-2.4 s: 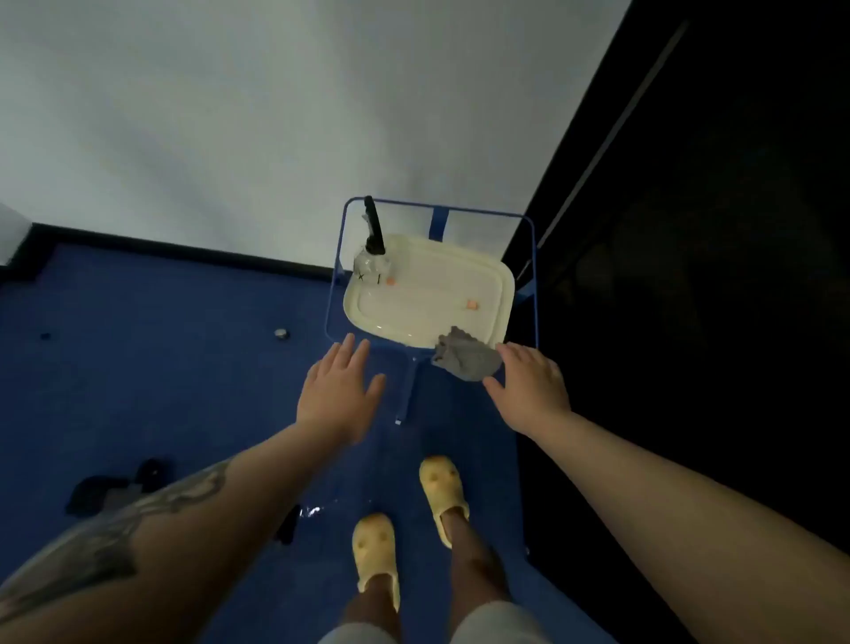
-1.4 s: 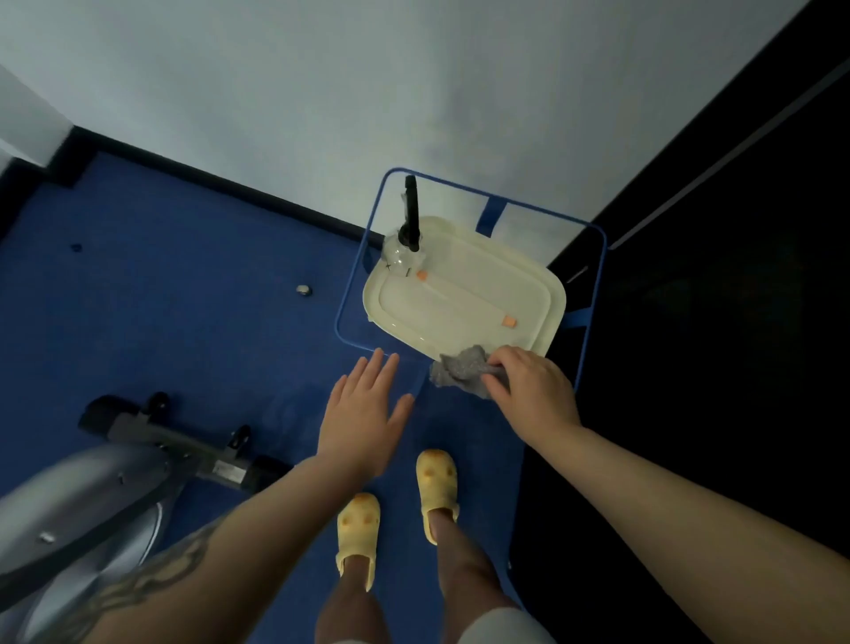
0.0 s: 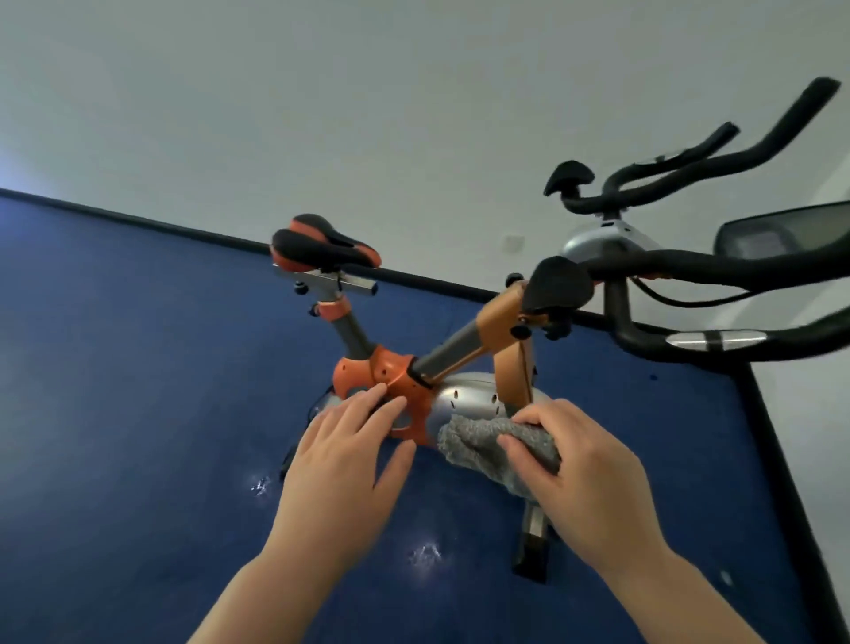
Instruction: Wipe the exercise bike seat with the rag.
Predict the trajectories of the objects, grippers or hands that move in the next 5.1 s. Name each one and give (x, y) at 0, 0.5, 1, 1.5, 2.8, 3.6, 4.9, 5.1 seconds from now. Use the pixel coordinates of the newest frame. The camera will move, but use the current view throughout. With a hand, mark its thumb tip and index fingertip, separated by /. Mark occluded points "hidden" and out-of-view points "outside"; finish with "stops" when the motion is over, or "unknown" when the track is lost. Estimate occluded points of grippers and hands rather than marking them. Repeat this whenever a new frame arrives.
grey rag: (494, 447) (305, 383) (329, 287) (344, 243) (351, 241) (349, 243) (302, 228) (305, 231)
left hand: (410, 444)/(406, 397) (238, 391)/(243, 352) (279, 288)/(277, 266) (304, 245)/(303, 230) (331, 247)/(325, 235) (319, 257)/(307, 236) (269, 241)/(270, 230) (269, 245)/(269, 228)
right hand: (507, 442)/(517, 435) (313, 374)/(322, 366) (333, 278)/(339, 278) (347, 237)/(351, 236) (355, 248)/(354, 238) (360, 262)/(347, 245) (286, 243)/(292, 245) (294, 248)/(292, 246)

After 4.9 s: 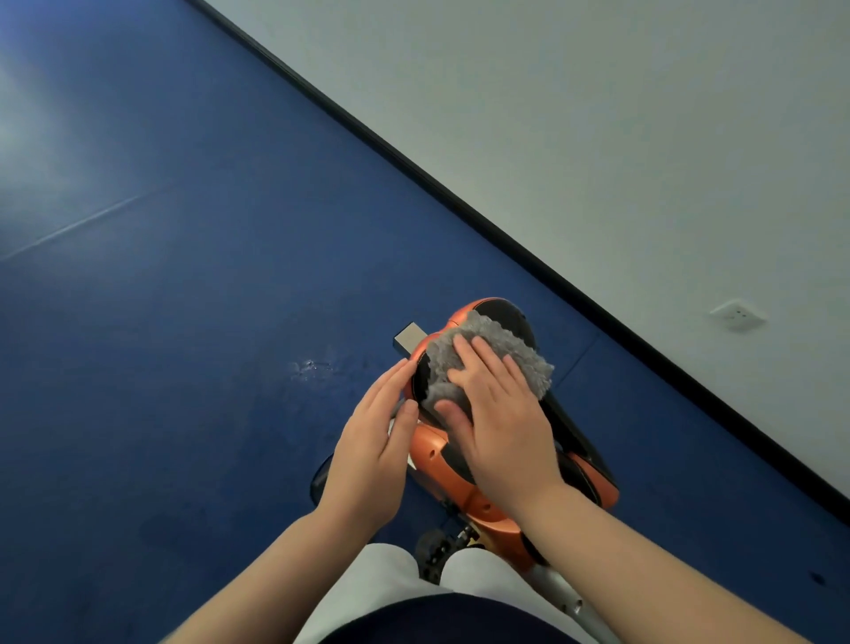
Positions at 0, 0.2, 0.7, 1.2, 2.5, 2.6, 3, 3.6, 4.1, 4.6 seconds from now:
grey rag: (486, 361) (487, 370) (483, 380) (562, 441) (520, 377) (518, 377) (506, 340) (501, 330) (478, 316) (490, 286)
left hand: (411, 401)/(420, 357) (407, 402)/(420, 358) (417, 403)/(419, 354) (473, 404)/(453, 347) (472, 337)/(471, 310) (466, 341)/(468, 310) (464, 344)/(467, 312) (460, 345)/(466, 311) (452, 346)/(439, 324) (445, 349)/(435, 335)
right hand: (443, 398)/(450, 381) (453, 412)/(448, 386) (445, 429)/(440, 373) (547, 477)/(560, 419) (534, 370)/(546, 334) (532, 370)/(548, 332) (527, 329)/(527, 296) (510, 324)/(515, 284) (479, 304)/(453, 299) (434, 312)/(435, 335)

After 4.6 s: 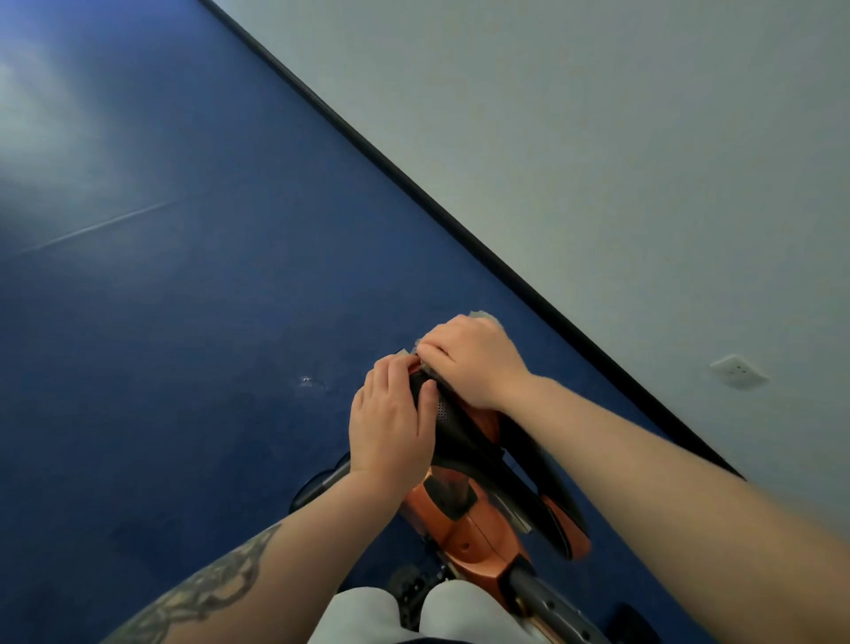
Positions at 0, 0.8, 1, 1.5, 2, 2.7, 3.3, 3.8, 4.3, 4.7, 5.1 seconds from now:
grey rag: (478, 320) (481, 365) (500, 379) (498, 394) (497, 411) (542, 450) (581, 508) (504, 460) (525, 476) (519, 478) (518, 487)
left hand: (427, 378)/(420, 363) (433, 386)/(444, 348) (451, 381)/(470, 347) (477, 383)/(497, 355) (471, 382)/(498, 356) (473, 377)/(502, 354) (470, 377)/(499, 355) (460, 372)/(498, 353) (459, 369)/(498, 356) (457, 374)/(494, 361) (504, 391)/(538, 413)
right hand: (421, 341)/(420, 363) (489, 357)/(496, 325) (519, 359)/(517, 353) (526, 383)/(521, 396) (511, 406)/(526, 400) (577, 441)/(546, 470) (585, 518)/(615, 557) (508, 454)/(517, 503) (532, 471)/(525, 511) (531, 482)/(517, 511) (528, 480)/(516, 522)

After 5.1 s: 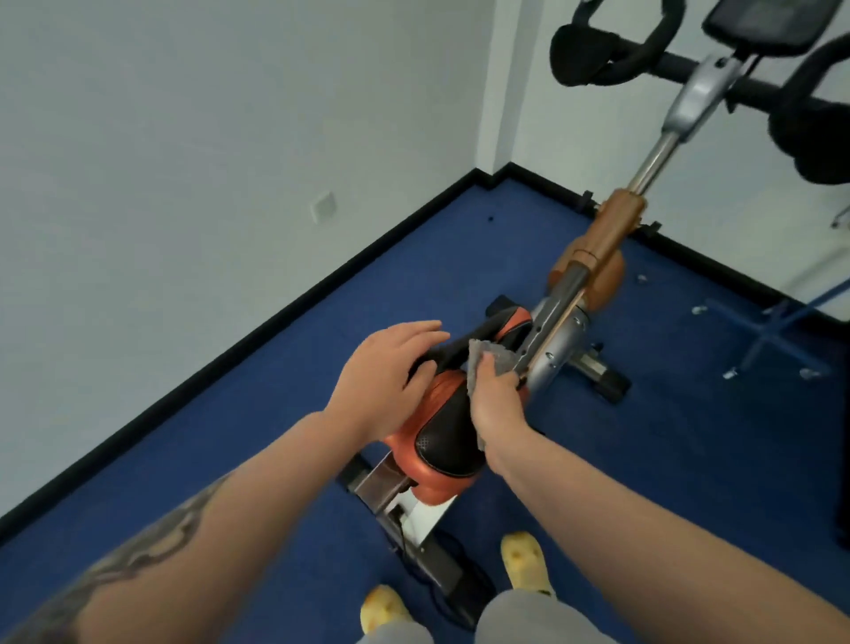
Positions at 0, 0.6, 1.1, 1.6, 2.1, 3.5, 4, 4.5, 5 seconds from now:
grey rag: (489, 360) (467, 413) (465, 401) (497, 383) (507, 418) (412, 438) (406, 430) (423, 422) (460, 418)
left hand: (430, 363)/(446, 334) (443, 365)/(467, 337) (439, 359)/(465, 338) (445, 364)/(473, 336) (451, 374)/(489, 370) (450, 378)/(496, 377) (450, 374)/(491, 376) (449, 365)/(489, 375) (452, 378)/(489, 363)
right hand: (490, 349)/(509, 363) (461, 405)/(500, 387) (460, 393)/(503, 377) (499, 380)/(492, 389) (514, 417)/(511, 417) (396, 415)/(428, 475) (397, 393)/(420, 464) (387, 385)/(438, 380) (449, 416)/(496, 399)

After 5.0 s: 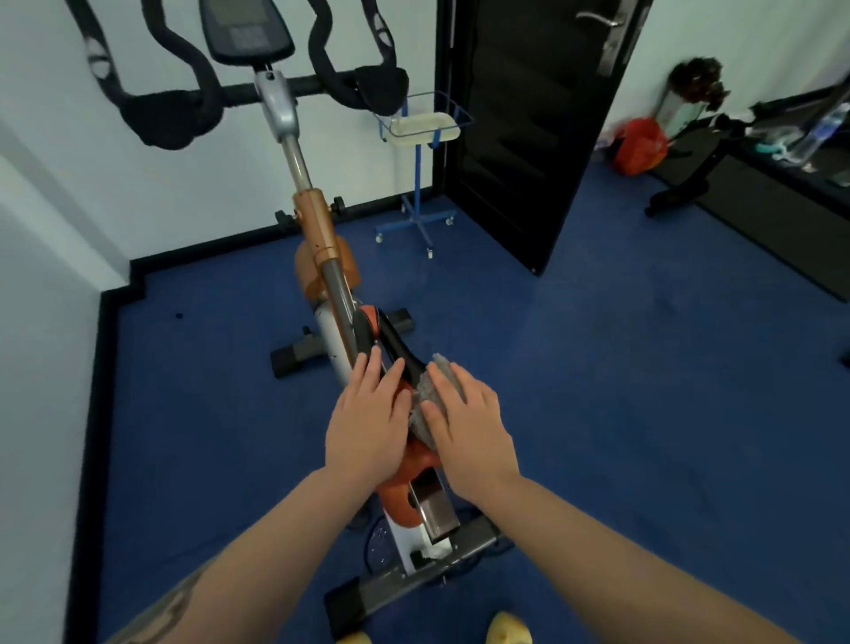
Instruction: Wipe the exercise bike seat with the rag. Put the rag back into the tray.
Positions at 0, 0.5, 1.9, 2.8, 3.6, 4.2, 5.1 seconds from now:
grey rag: (434, 394) (438, 382) (729, 188) (587, 79) (522, 43) (468, 33) (425, 102)
left hand: (399, 384)/(399, 352) (400, 383)/(397, 359) (643, 196)/(620, 190) (544, 83)/(532, 82) (487, 47)/(479, 47) (437, 34)/(432, 37) (414, 92)/(411, 98)
right hand: (431, 401)/(433, 360) (440, 367)/(428, 358) (725, 182)/(707, 176) (585, 71)/(577, 72) (519, 37)/(511, 37) (465, 28)/(460, 30) (426, 100)/(422, 102)

